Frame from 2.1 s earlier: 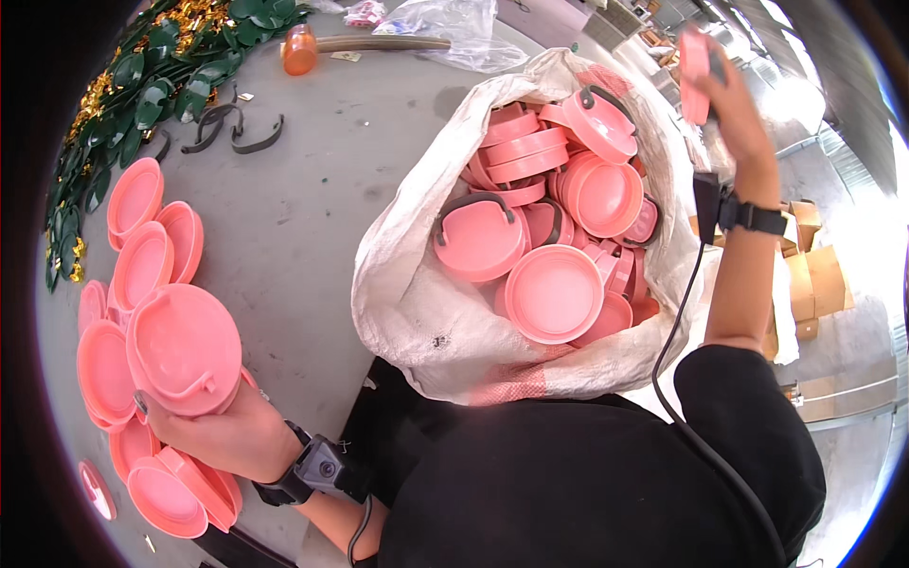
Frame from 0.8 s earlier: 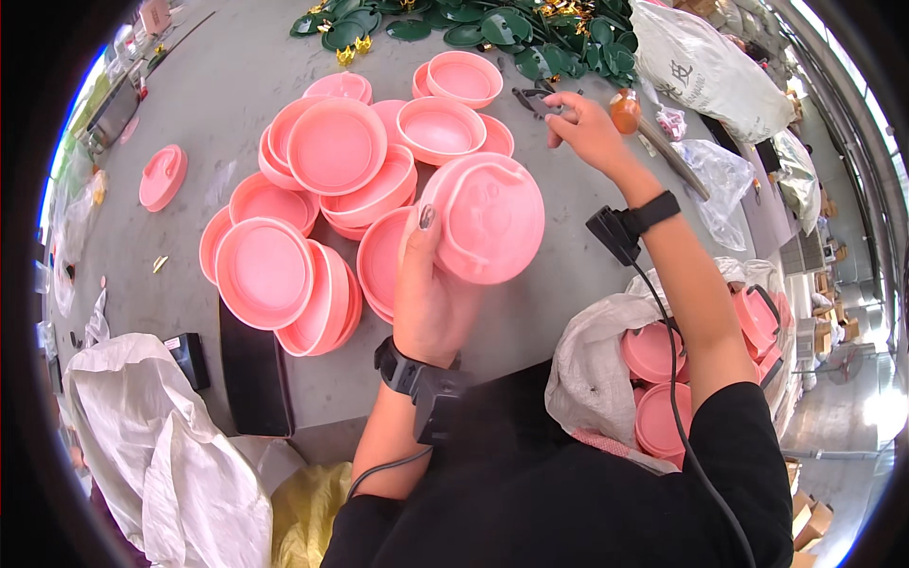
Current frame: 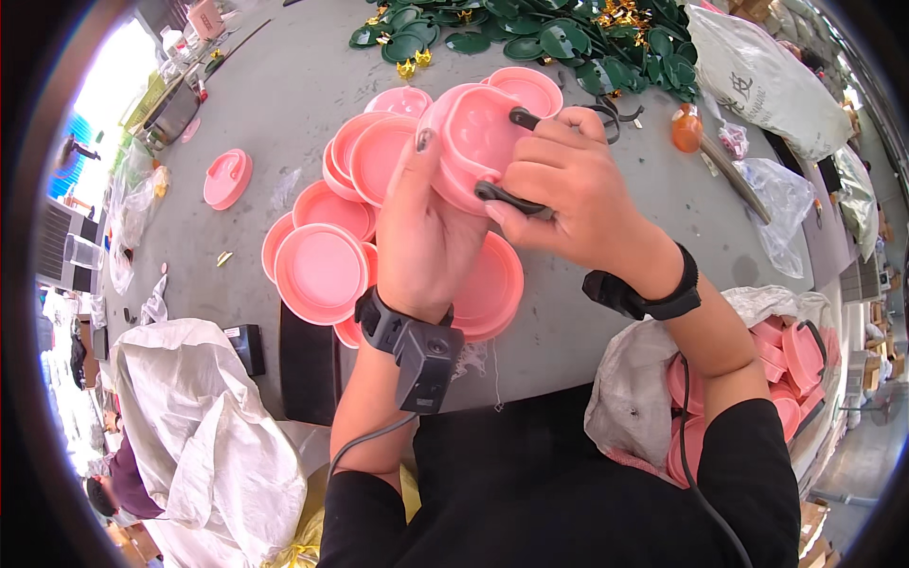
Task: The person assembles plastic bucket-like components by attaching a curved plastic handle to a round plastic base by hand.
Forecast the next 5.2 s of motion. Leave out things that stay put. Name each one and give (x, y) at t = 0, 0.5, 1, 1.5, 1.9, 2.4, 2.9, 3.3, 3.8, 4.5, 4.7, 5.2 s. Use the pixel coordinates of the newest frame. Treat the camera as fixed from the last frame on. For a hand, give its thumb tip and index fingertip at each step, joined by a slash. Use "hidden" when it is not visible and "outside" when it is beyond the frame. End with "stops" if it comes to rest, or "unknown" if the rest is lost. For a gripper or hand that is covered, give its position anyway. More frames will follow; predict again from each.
pink round plastic lid: (480, 145) (506, 160) (491, 159) (469, 158) (460, 157) (468, 158) (487, 164) (493, 166) (491, 162) (503, 165) stops
curved dark gray plastic handle: (547, 170) (555, 182) (557, 141) (546, 273) (555, 244) (532, 180) (542, 192) (546, 191) (551, 181) stops
left hand: (422, 137)/(468, 110) (456, 149)/(498, 124) (438, 146)/(473, 114) (411, 149)/(436, 121) (398, 146)/(429, 117) (416, 154)/(451, 136) (466, 165)/(483, 141) (469, 165)/(484, 142) (477, 170)/(485, 145) (506, 176)/(482, 139) (503, 176)/(477, 136) (499, 178)/(474, 138)
right hand: (488, 210)/(509, 194) (498, 221)/(522, 203) (515, 167)/(543, 138) (562, 280)/(548, 246) (559, 269)/(551, 257) (486, 229)/(502, 206) (499, 228)/(515, 205) (507, 228)/(521, 206) (500, 229)/(521, 211) (531, 139)/(535, 125) (533, 135)/(541, 124) (543, 124)/(540, 117)

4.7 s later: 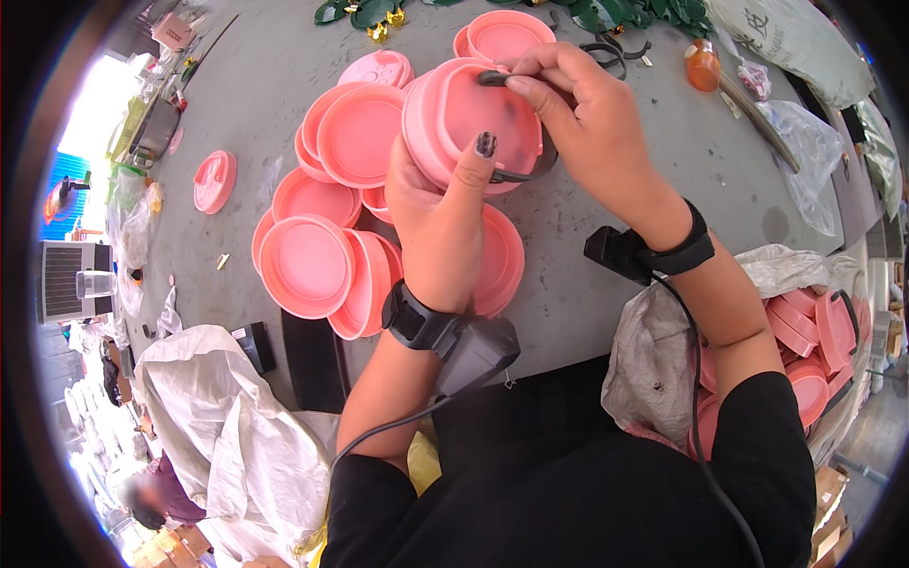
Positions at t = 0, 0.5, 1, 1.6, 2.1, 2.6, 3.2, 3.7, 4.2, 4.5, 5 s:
pink round plastic lid: (476, 124) (472, 128) (472, 128) (494, 151) (570, 141) (692, 138) stops
pink round plastic lid: (509, 103) (509, 103) (509, 103) (509, 103) (509, 103) (509, 103) (485, 98) (476, 64) (374, 155) (395, 183) (430, 204)
curved dark gray plastic handle: (548, 145) (548, 140) (554, 158) (570, 168) (586, 131) (661, 117) (704, 112) stops
curved dark gray plastic handle: (587, 62) (587, 62) (587, 62) (587, 62) (587, 62) (587, 62) (586, 59) (603, 21) (729, 145) (582, 182) (597, 226)
left hand: (482, 138)/(450, 95) (476, 141)/(446, 98) (466, 146)/(448, 110) (403, 130)/(465, 103) (454, 147)/(504, 143) (510, 156)/(492, 127) (502, 135)/(495, 106) (395, 33)/(461, 21) (247, 229)/(303, 109) (281, 266)/(338, 138) (351, 255)/(397, 163)
right hand: (516, 85)/(525, 71) (527, 70)/(524, 62) (531, 98)/(510, 80) (510, 243)/(475, 74) (582, 54)/(571, 93) (647, 80)/(647, 59) (571, 59)/(580, 52) (547, 59)/(548, 48) (489, 275)/(540, 215) (468, 295)/(512, 245) (484, 299)/(495, 247)

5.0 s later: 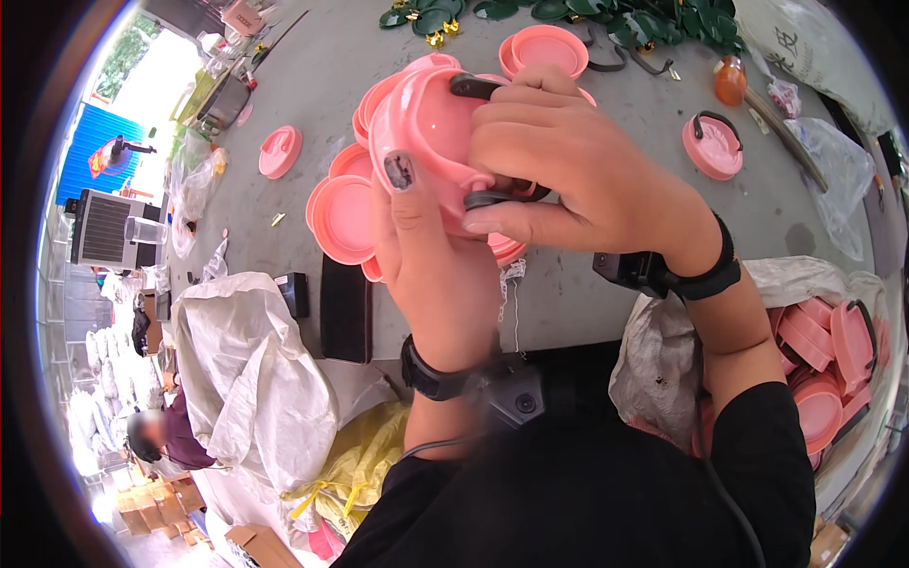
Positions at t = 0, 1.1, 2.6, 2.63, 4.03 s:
pink round plastic lid: (443, 145) (448, 177) (458, 177) (461, 175) (494, 176)
curved dark gray plastic handle: (533, 135) (529, 197) (532, 191) (536, 189) (502, 150)
left hand: (383, 172)/(427, 123) (358, 205)/(402, 128) (389, 186)/(412, 163) (393, 182)/(415, 162) (518, 155)/(536, 159)
right hand: (479, 224)/(493, 187) (473, 130)/(487, 114) (486, 137)/(494, 116) (487, 139)/(495, 118) (531, 109)/(522, 101)

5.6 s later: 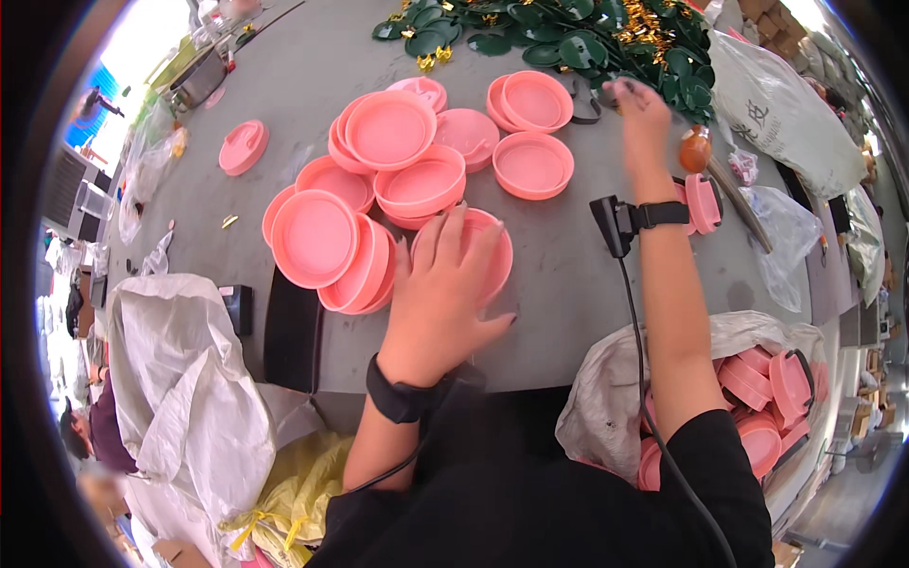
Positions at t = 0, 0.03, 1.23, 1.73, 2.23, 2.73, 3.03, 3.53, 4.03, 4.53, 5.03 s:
pink round plastic lid: hidden hidden (397, 190) (359, 212) (385, 214) (455, 197) (415, 187) (398, 190) (389, 213) (369, 217) (381, 223)
pink round plastic lid: (472, 256) (470, 257) hidden (287, 227) (322, 231) (417, 215) (365, 198) (325, 195) (309, 215) (288, 215) (288, 225)
curved dark gray plastic handle: (619, 91) (620, 82) (518, 142) (448, 178) (448, 156) (498, 232) (456, 142) (473, 181) (462, 194) (463, 224) (478, 237)
left hand: (500, 301)/(502, 224) (496, 303)/(499, 226) (352, 208)/(386, 170) (419, 236)/(357, 186) (438, 231)/(395, 202) (483, 252)/(461, 210) (471, 265)/(422, 213) (346, 236)/(383, 185) (347, 281)/(396, 219) (302, 267)/(335, 185) (321, 277)/(336, 200)
right hand: (618, 84)/(617, 80) (620, 77)/(618, 74) (457, 261)/(478, 230) (437, 229)/(445, 237) (431, 215)/(440, 243) (488, 172)/(456, 202) (453, 177)/(463, 204) (399, 295)/(444, 251) (402, 318)/(448, 269) (414, 228)/(448, 187) (444, 170)/(443, 141)

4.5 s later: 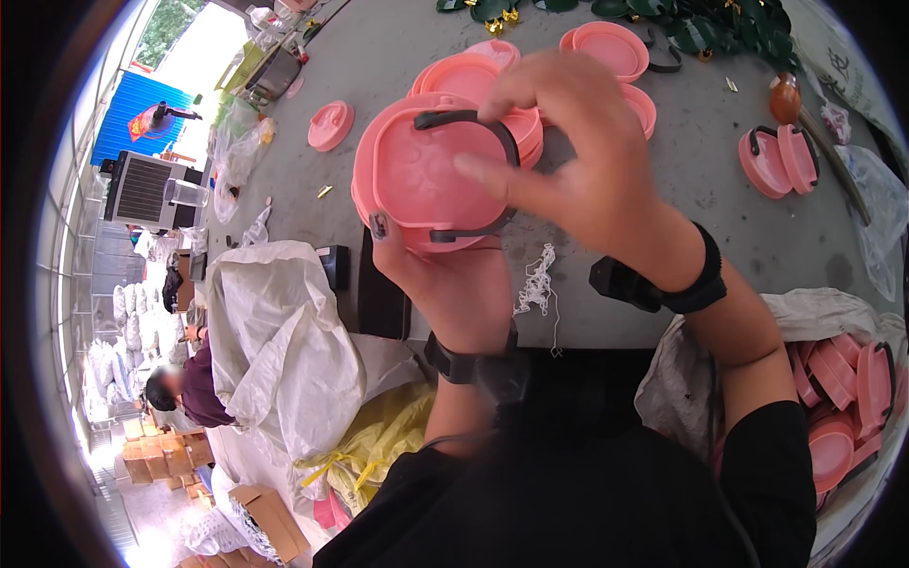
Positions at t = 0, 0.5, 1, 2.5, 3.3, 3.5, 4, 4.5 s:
pink round plastic lid: (438, 172) (454, 178) (460, 169) (472, 144) (529, 121) (715, 51) (789, 149) (789, 149)
pink round plastic lid: (362, 177) (366, 186) (371, 178) (398, 165) (515, 197) (547, 175) (552, 189) (546, 178)
curved dark gray plastic handle: (511, 168) (535, 182) (544, 178) (480, 200) (534, 44) (742, 14) (809, 131) (809, 131)
curved dark gray plastic handle: (670, 67) (670, 67) (670, 67) (670, 67) (670, 67) (670, 67) (670, 67) (642, 33)
left hand: (369, 219)/(402, 146) (388, 226)/(410, 161) (398, 209)/(423, 132) (435, 182)/(422, 141) (447, 161)/(489, 114) (485, 166)/(515, 142) (498, 179)/(529, 159) (482, 178)/(517, 149)
right hand: (468, 176)/(495, 135) (498, 121)/(493, 94) (500, 120)/(487, 90) (455, 225)/(479, 87) (544, 61)/(548, 45) (736, 31)/(736, 22) (713, 68)/(721, 54) (643, 33)/(645, 37)

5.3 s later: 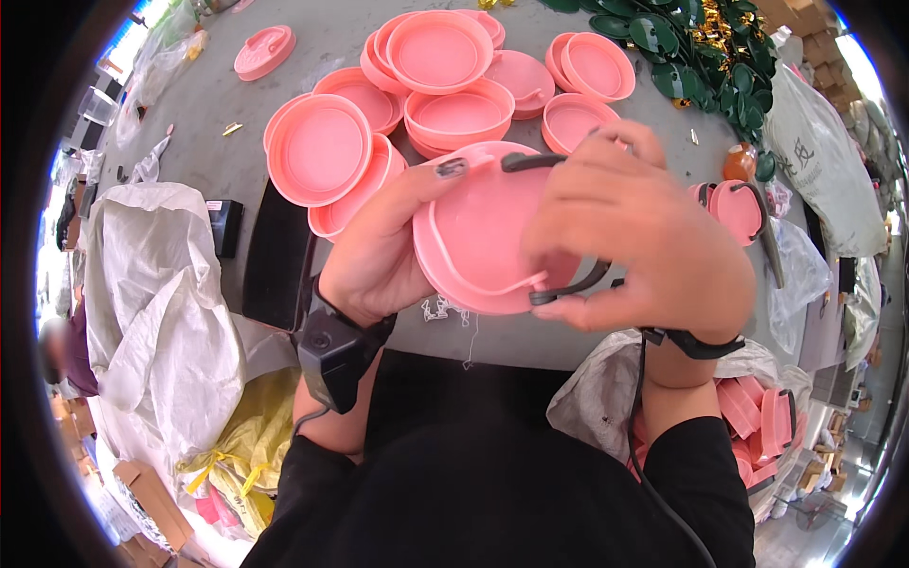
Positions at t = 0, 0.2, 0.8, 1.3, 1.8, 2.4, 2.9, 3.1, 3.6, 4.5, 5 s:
pink round plastic lid: (494, 227) (467, 169) (433, 126) (419, 132) (392, 140) (381, 154) (404, 152) (422, 162) (460, 204) (656, 144) (706, 135)
curved dark gray plastic handle: (599, 256) (579, 206) (517, 171) (510, 187) (522, 175) (499, 184) (502, 188) (492, 218) (478, 161) hidden hidden
left hand: (432, 156)/(506, 150) (376, 114)/(479, 105) (405, 114)/(430, 94) (372, 103)/(445, 89) (386, 141)/(398, 68) (349, 177)/(378, 96) (361, 147)/(397, 96) (329, 117)/(416, 87) (407, 148)/(468, 126) (524, 178)/(520, 175) (569, 194)/(564, 161)
right hand: (551, 303)/(552, 257) (531, 265)/(532, 224) (485, 187)/(488, 154) (473, 205)/(492, 185) (502, 142)/(523, 104) (496, 119)/(503, 90) (477, 140)/(496, 96) (456, 226)/(474, 72) (511, 117)/(505, 101) (672, 85)/(677, 67) (658, 66)/(656, 72)

